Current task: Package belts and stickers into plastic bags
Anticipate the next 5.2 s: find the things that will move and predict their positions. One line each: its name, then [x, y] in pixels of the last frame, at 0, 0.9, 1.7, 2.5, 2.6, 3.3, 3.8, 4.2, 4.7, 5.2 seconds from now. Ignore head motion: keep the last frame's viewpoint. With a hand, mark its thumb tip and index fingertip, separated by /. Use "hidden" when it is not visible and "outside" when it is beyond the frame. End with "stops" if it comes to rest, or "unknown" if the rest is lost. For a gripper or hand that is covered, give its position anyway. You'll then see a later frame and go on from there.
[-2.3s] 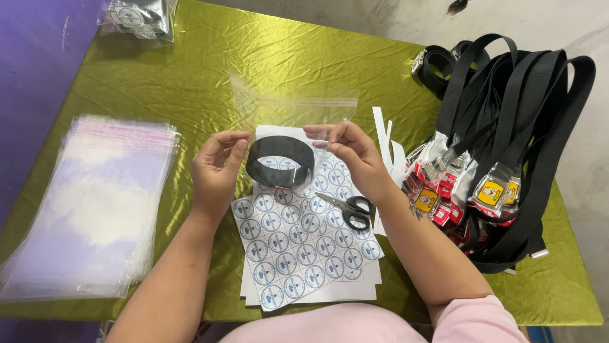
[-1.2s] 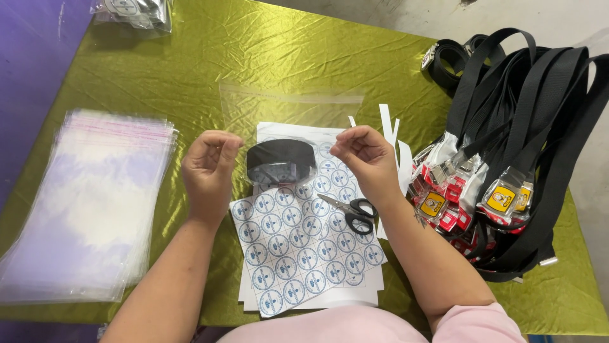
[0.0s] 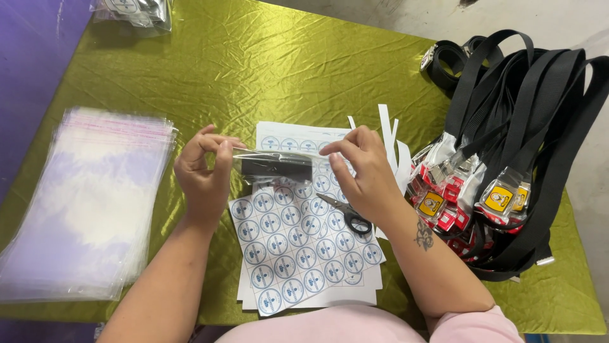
coiled black belt in clear bag: [277, 167] [298, 137] [300, 139] [254, 61] [243, 47] [225, 22] [225, 9] outside outside [234, 7]
left hand: [228, 144]/[227, 166] [264, 142]/[274, 137] [261, 139]/[264, 141] [228, 69]/[208, 48] [217, 52]/[196, 35] [187, 12]/[183, 9] [230, 66]/[246, 39] [223, 48]/[235, 23] [260, 55]/[255, 20] [292, 143]/[290, 121]
right hand: [330, 160]/[321, 153] [320, 143]/[309, 143] [317, 145]/[311, 142] [296, 165]/[304, 138] [288, 177]/[296, 144] [288, 191]/[290, 159] [288, 189]/[288, 160] [290, 188]/[289, 160] [287, 197]/[285, 163] [300, 202]/[291, 169]

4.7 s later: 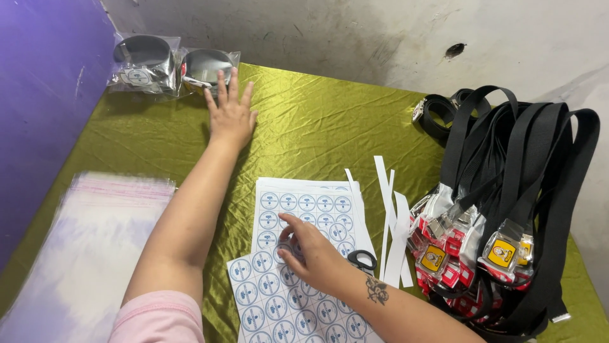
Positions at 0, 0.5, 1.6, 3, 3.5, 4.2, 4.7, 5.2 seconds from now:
coiled black belt in clear bag: [207, 71] [202, 85] stops
black belt with silver emblem buckle: hidden hidden hidden [320, 182] [335, 150] [336, 192] [320, 236] [321, 207]
left hand: [257, 112]/[253, 81] [287, 194]/[286, 173] [293, 233]/[291, 204] [234, 191]/[238, 180] [259, 214]/[259, 172] [247, 209]/[256, 172] [275, 223]/[284, 198] [251, 207]/[256, 208]
right hand: [281, 253]/[279, 217] [294, 257]/[285, 223] [420, 215]/[430, 202] [381, 186]/[381, 182] [385, 185]/[387, 177] [386, 206]/[381, 190] [321, 238]/[321, 235] [377, 214]/[375, 208]

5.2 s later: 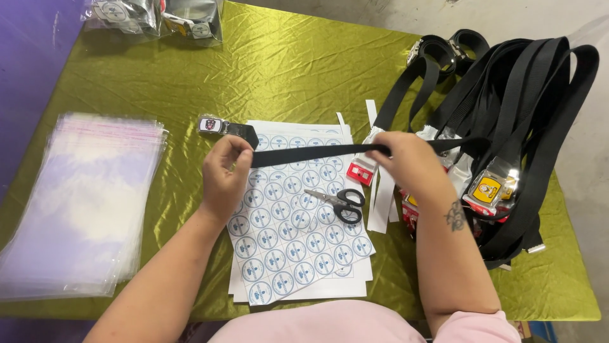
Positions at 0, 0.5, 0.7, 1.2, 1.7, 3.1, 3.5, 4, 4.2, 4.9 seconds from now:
black belt with silver emblem buckle: [319, 152] [319, 125] [310, 168] [301, 185] [250, 177] [204, 189] [202, 193] stops
black-handled scissors: [340, 203] [340, 203] [340, 203] [340, 203] [340, 203] [340, 203] [340, 203] [340, 203] [340, 203] [348, 184]
black belt with red-and-white tag: [415, 71] [415, 71] [415, 71] [415, 71] [415, 71] [558, 74] [543, 76] [539, 89] stops
wide white paper strip: [382, 198] [382, 198] [382, 198] [382, 198] [382, 198] [382, 198] [382, 198] [343, 191] [364, 186] hidden
left hand: [250, 152]/[254, 153] [294, 184]/[288, 150] [299, 183]/[304, 165] [294, 184]/[297, 180] [280, 184]/[276, 172] [286, 187]/[282, 187] [285, 185]/[286, 180] [278, 169]/[281, 161] stops
right hand: [374, 158]/[372, 153] [360, 144]/[363, 141] [319, 177]/[320, 172] [312, 191]/[314, 184] [336, 177]/[334, 174] [566, 71]/[578, 51] [490, 106]/[532, 96] [357, 180]/[348, 174] [371, 174]/[374, 180] [347, 200]/[360, 180]

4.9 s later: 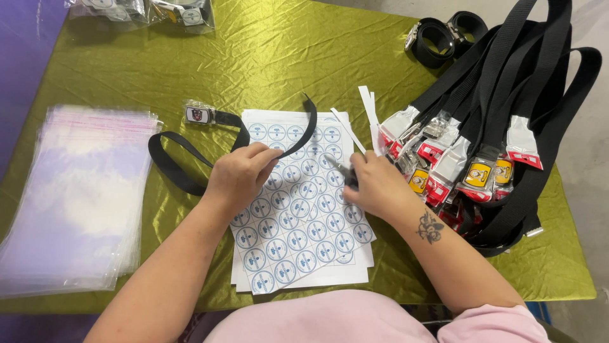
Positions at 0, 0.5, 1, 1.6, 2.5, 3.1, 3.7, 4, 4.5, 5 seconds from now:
black belt with silver emblem buckle: [193, 186] [219, 184] [227, 182] [265, 182] [299, 170] [306, 195] [302, 199] [300, 206] [283, 182] [277, 180]
black-handled scissors: [344, 172] hidden hidden [357, 162] stops
left hand: [275, 160]/[279, 155] [302, 194]/[306, 193] [295, 189]/[295, 185] [291, 186]/[292, 184] [282, 181]/[279, 177] [230, 161]/[214, 148] [219, 146]/[217, 135] [234, 157]/[222, 134] [225, 160]/[211, 116] [233, 158]/[241, 122]
right hand: [344, 189]/[356, 169] [336, 159]/[338, 152] [347, 155]/[340, 155] [316, 168]/[311, 156] [340, 164]/[335, 168] [341, 163]/[337, 150] [329, 151]/[322, 155] [303, 179]/[309, 172] [293, 206]/[276, 197] [305, 186]/[293, 186]

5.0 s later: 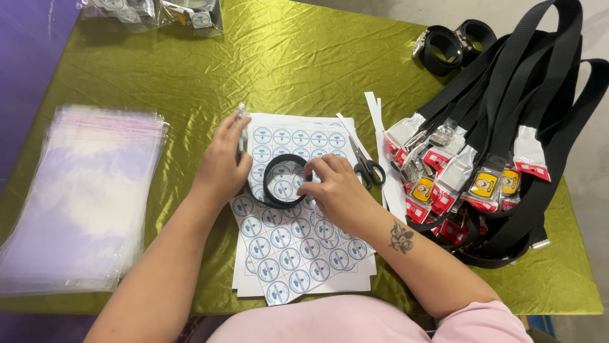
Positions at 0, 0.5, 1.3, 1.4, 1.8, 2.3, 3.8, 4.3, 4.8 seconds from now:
black belt with silver emblem buckle: [285, 181] [287, 181] [288, 182] [288, 182] [291, 175] [299, 168] [300, 152] stops
clear plastic bag: hidden hidden hidden hidden hidden hidden hidden [93, 194] [176, 103]
left hand: [242, 158]/[250, 123] [253, 169]/[266, 135] [251, 162]/[262, 134] [250, 162]/[261, 134] [234, 150]/[242, 120] [271, 160]/[267, 134] [218, 134]/[212, 115] [152, 142]/[137, 134] [224, 138]/[231, 125]
right hand: [312, 189]/[300, 188] [344, 200]/[329, 173] [292, 215]/[284, 194] [293, 211]/[282, 200] [305, 197]/[294, 197] [296, 197]/[292, 185] [314, 174]/[306, 163] [311, 173]/[302, 164] [312, 174]/[310, 154]

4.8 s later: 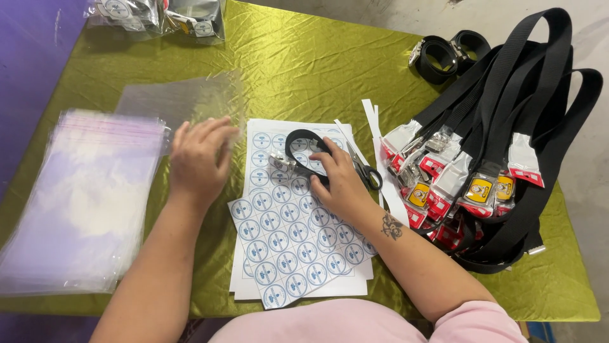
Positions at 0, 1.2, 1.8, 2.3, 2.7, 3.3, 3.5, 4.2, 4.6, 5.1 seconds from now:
black belt with silver emblem buckle: [303, 154] [297, 157] [297, 155] [293, 151] [298, 149] [279, 163] [285, 166] [285, 152] [292, 157] [287, 162]
clear plastic bag: [181, 110] [208, 116] [259, 116] [262, 124] [271, 129] [269, 143] [293, 159] [292, 163] [299, 166] [297, 169]
left hand: [227, 144]/[234, 131] [240, 156]/[250, 140] [265, 164]/[279, 138] [298, 189]/[313, 160] [303, 204]/[267, 160] [285, 173]/[299, 156] [308, 198]/[320, 183] [287, 179]/[295, 146] [250, 164]/[291, 146] [245, 154]/[282, 138]
right hand: [313, 179]/[311, 160] [315, 175]/[305, 162] [315, 171]/[306, 160] [308, 175]/[305, 166] [316, 172]/[311, 151] [291, 197]/[289, 174] [302, 193]/[298, 169] [306, 191]/[296, 182] [305, 191]/[306, 183] [302, 193]/[303, 189]

